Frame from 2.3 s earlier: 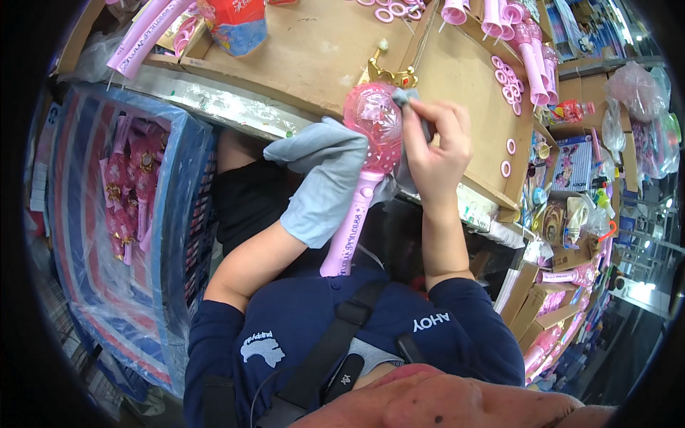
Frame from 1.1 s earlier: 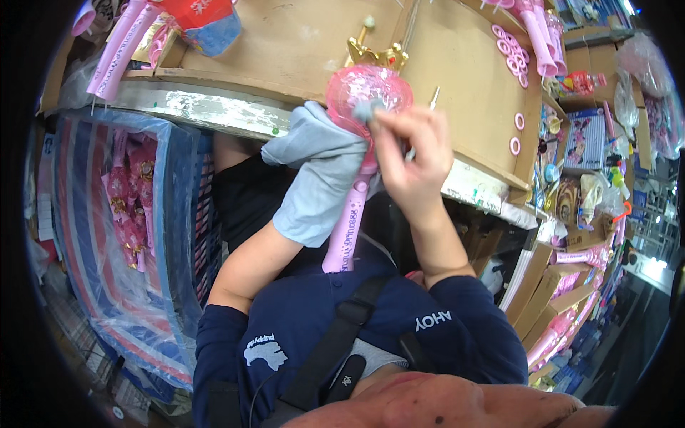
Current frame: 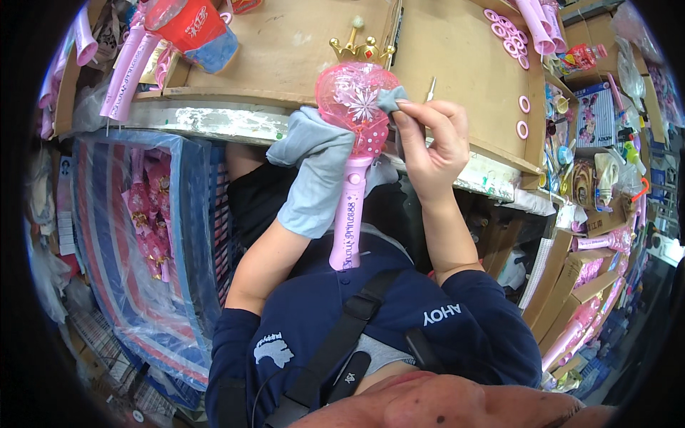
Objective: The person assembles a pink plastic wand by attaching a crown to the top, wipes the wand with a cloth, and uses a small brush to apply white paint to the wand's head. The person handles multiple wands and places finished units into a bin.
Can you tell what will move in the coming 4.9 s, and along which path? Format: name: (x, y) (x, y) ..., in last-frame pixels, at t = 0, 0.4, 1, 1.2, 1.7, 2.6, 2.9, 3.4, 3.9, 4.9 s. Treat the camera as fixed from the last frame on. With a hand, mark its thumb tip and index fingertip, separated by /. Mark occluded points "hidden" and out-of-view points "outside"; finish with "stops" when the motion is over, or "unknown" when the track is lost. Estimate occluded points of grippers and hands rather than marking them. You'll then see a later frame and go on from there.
pink wand with gold crown: (358, 158) (359, 157) (355, 162) (363, 154) (364, 149) (294, 94) (300, 101) (362, 111) (377, 105) (367, 123)
small gray wiping cloth: (392, 101) (367, 104) (325, 98) (333, 71) (313, 51) (442, 66) stops
left hand: (361, 129)/(366, 108) (340, 126)/(341, 129) (361, 124)/(362, 122) (357, 122)/(356, 127) (374, 141)/(375, 132) (292, 101)/(330, 111) (308, 140)/(325, 99) (373, 180)/(365, 169) (326, 178)/(374, 203) (320, 155)/(339, 171)
right hand: (396, 114)/(400, 105) (369, 114)/(372, 103) (346, 110)/(355, 104) (344, 86)/(353, 78) (332, 63)/(335, 55) (339, 231)/(356, 163) (333, 242)/(352, 178) (396, 77)/(366, 63) (430, 71)/(358, 56) (346, 151)/(348, 128)

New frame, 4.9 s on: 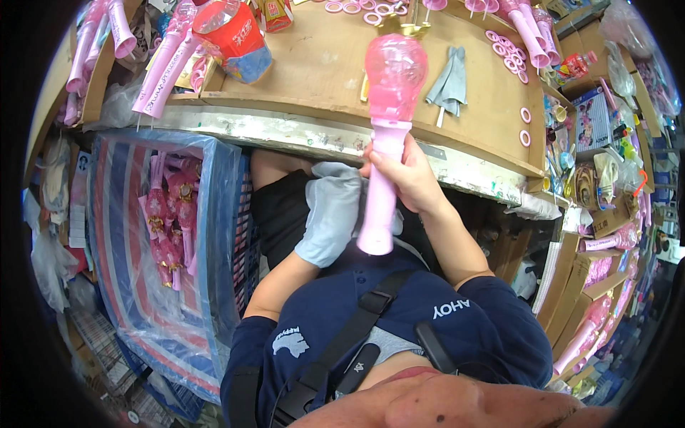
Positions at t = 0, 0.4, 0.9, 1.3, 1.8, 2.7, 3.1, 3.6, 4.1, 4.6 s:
pink wand with gold crown: (390, 131) (370, 177) (359, 192) (354, 204) (368, 197) (344, 153) (325, 147) (329, 149) (331, 148) (340, 150)
thin blue paintbrush: hidden hidden hidden hidden hidden (561, 154) (558, 159) (539, 145) (565, 153) (588, 160)
left hand: (347, 159)/(363, 177) (272, 140)/(330, 116) (300, 137)/(317, 124) (278, 142)/(323, 125) (288, 124)/(327, 113) (308, 136)/(344, 117) (305, 126)/(331, 127) (317, 115)/(337, 121) (313, 116)/(336, 122) (318, 122)/(344, 127)
right hand: (373, 153)/(373, 136) (363, 209)/(376, 168) (363, 229)/(358, 185) (372, 247)/(352, 218) (412, 205)/(374, 228) (447, 190)/(445, 181) (555, 169)/(553, 166) (536, 161)/(535, 159) (569, 145)/(563, 146) (579, 159)/(579, 165)

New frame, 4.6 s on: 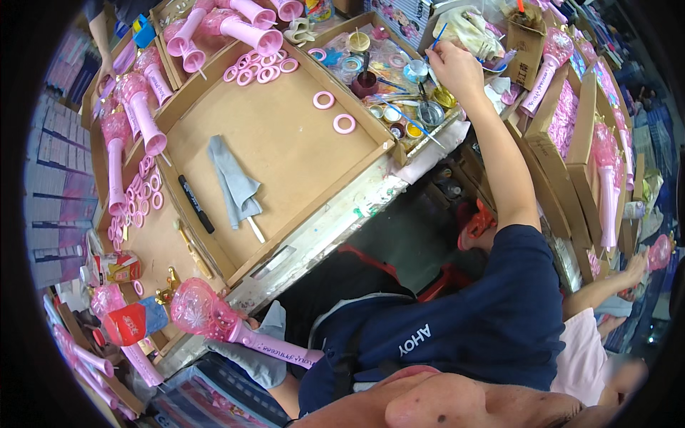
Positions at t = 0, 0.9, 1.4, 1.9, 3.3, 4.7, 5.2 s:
pink wand with gold crown: (233, 328) hidden hidden (234, 328) (260, 295) stops
thin blue paintbrush: (436, 42) (446, 48) (450, 50) hidden (210, 323) (210, 333) (210, 332)
right hand: (426, 51)/(436, 53) (435, 56)/(447, 60) (437, 57)/(449, 62) (447, 59)/(452, 56) (213, 313)/(211, 297) (214, 318)/(213, 313) (214, 317)/(213, 313)

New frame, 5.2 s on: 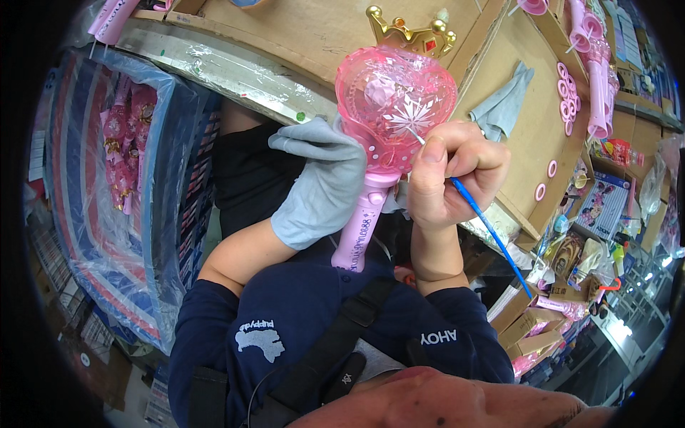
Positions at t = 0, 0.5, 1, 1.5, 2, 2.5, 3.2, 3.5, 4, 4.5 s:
thin blue paintbrush: (466, 197) (466, 196) (468, 197) (470, 197) (468, 198) (468, 198) (467, 198) (473, 195) (455, 206) (454, 207)

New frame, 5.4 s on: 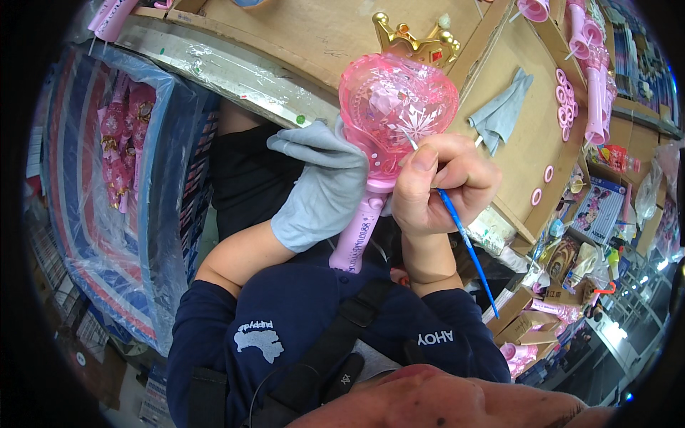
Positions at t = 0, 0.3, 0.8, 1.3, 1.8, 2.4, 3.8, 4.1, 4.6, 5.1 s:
pink wand with gold crown: (385, 163) (386, 163) (385, 162) (348, 159) (327, 143) (328, 145) (345, 150) (343, 152) (356, 160) (375, 157)
thin blue paintbrush: (451, 212) (452, 213) (451, 212) (578, 244) (568, 239) (563, 235) (566, 246) (567, 247) (561, 238) (540, 207)
left hand: (363, 153)/(370, 132) (362, 155)/(369, 134) (366, 160)/(361, 139) (316, 113)/(370, 129) (306, 99)/(356, 112) (295, 118)/(344, 107) (321, 129)/(358, 122) (312, 131)/(357, 122) (355, 148)/(374, 138) (389, 174)/(379, 151)
right hand: (404, 155)/(437, 177) (406, 154)/(440, 177) (406, 156)/(440, 177) (583, 239)/(586, 226) (561, 233)/(565, 233) (558, 231)/(561, 231) (558, 239)/(562, 238) (558, 240)/(562, 239) (568, 247)/(570, 245) (538, 199)/(519, 177)

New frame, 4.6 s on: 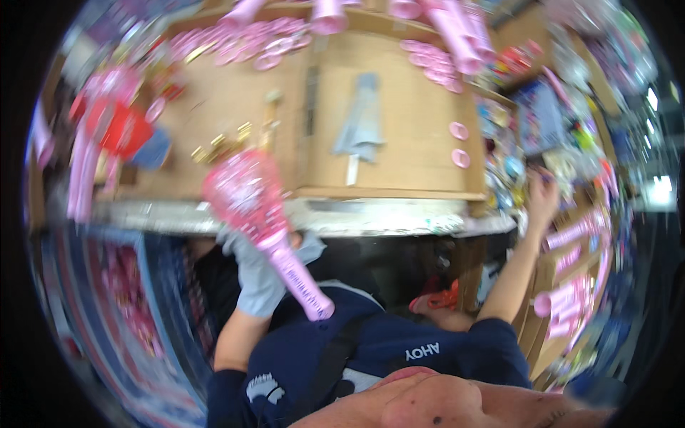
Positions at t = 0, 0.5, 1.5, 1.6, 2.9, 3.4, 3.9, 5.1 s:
pink wand with gold crown: (268, 233) (291, 222) (300, 225) (300, 225) (299, 226) (291, 227) stops
thin blue paintbrush: (503, 173) (389, 178) (297, 227) (298, 227) (304, 225) stops
left hand: (258, 226)/(275, 211) (308, 229)/(292, 216) (281, 227)/(270, 220) (281, 228)/(269, 221) (278, 225)/(274, 220) (279, 224)/(274, 208) stops
right hand: (535, 172)/(537, 168) (381, 174)/(357, 170) (258, 221)/(281, 216) (258, 221)/(282, 216) (263, 215)/(288, 220) (269, 210)/(299, 212) (262, 214)/(289, 221) (267, 212)/(294, 218)

